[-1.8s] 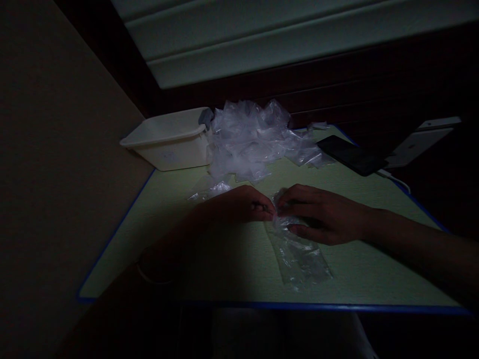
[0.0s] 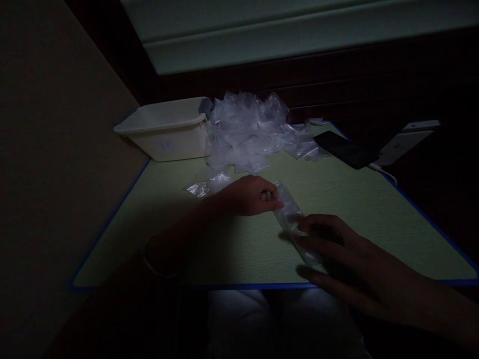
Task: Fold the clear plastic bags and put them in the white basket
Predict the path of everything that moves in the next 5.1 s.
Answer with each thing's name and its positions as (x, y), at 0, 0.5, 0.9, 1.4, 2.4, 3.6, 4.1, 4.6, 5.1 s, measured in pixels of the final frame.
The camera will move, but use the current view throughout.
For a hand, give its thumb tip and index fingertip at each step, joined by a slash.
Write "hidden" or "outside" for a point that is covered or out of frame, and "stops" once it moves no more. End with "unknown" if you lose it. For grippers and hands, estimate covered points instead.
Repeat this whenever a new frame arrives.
left hand: (282, 208)/(274, 207) (280, 204)/(274, 190) (274, 193)/(268, 190) (282, 208)/(275, 212) (279, 223)/(285, 204) (278, 219)/(285, 202) stops
right hand: (317, 277)/(293, 239) (317, 273)/(296, 247) (316, 274)/(296, 249) (315, 275)/(294, 248) (352, 336)/(321, 283) (289, 192)/(292, 198) (283, 185)/(280, 181) (281, 183)/(282, 185) (285, 197)/(276, 183)

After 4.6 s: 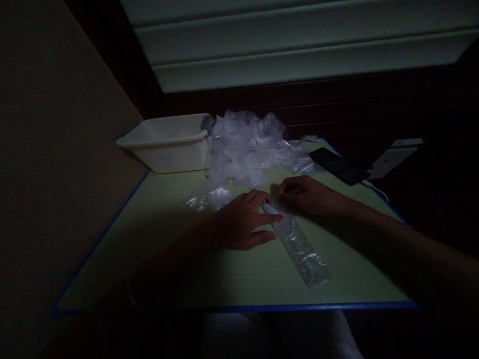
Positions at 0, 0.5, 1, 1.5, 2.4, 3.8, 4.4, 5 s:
clear plastic bag: (296, 243) (297, 242) (292, 233) (292, 227) (285, 227) (287, 234) stops
left hand: (274, 237)/(283, 219) (273, 237)/(285, 219) (274, 231)/(287, 212) (274, 225)/(287, 205) (276, 195)/(271, 208) (276, 199)/(269, 197) (279, 202)/(271, 200) (280, 206)/(269, 187)
right hand: (279, 198)/(280, 200) (283, 212)/(274, 197) (285, 205)/(281, 191) (285, 204)/(285, 188) (281, 201)/(282, 181) (278, 196)/(280, 202) (277, 198)/(279, 205) (277, 201)/(278, 204)

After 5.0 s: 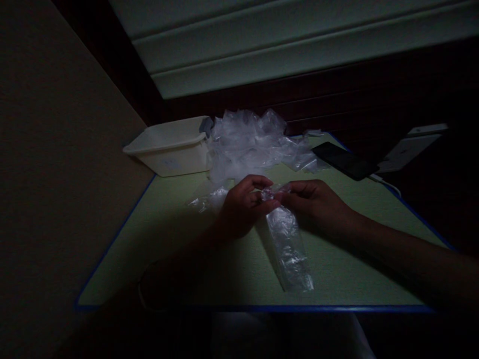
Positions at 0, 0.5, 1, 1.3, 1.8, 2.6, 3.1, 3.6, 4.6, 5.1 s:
clear plastic bag: (287, 237) (287, 238) (285, 235) (282, 232) (290, 246) (288, 234) (287, 234) (283, 231) (282, 222) (287, 209)
left hand: (279, 206)/(269, 186) (280, 207)/(269, 180) (278, 204)/(266, 178) (277, 200)/(263, 175) (262, 211)/(268, 205) (277, 206)/(267, 206) (264, 179)/(258, 192) (276, 202)/(268, 206) (277, 202)/(268, 214) (279, 210)/(274, 217)
right hand: (276, 200)/(278, 204) (275, 200)/(279, 204) (274, 204)/(273, 202) (275, 212)/(271, 200) (277, 227)/(274, 211) (275, 211)/(276, 196) (276, 212)/(275, 193) (273, 207)/(275, 211) (278, 196)/(276, 206) (283, 185)/(287, 196)

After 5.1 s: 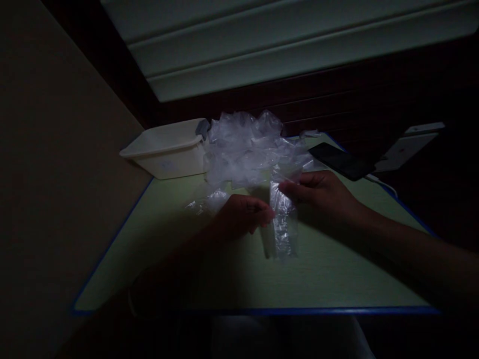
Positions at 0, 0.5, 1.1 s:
clear plastic bag: (284, 210) (287, 210) (298, 192)
left hand: (276, 212)/(270, 219) (283, 217)/(278, 234) (291, 239)/(288, 253)
right hand: (279, 186)/(283, 197) (282, 182)/(287, 194) (297, 164)/(300, 174)

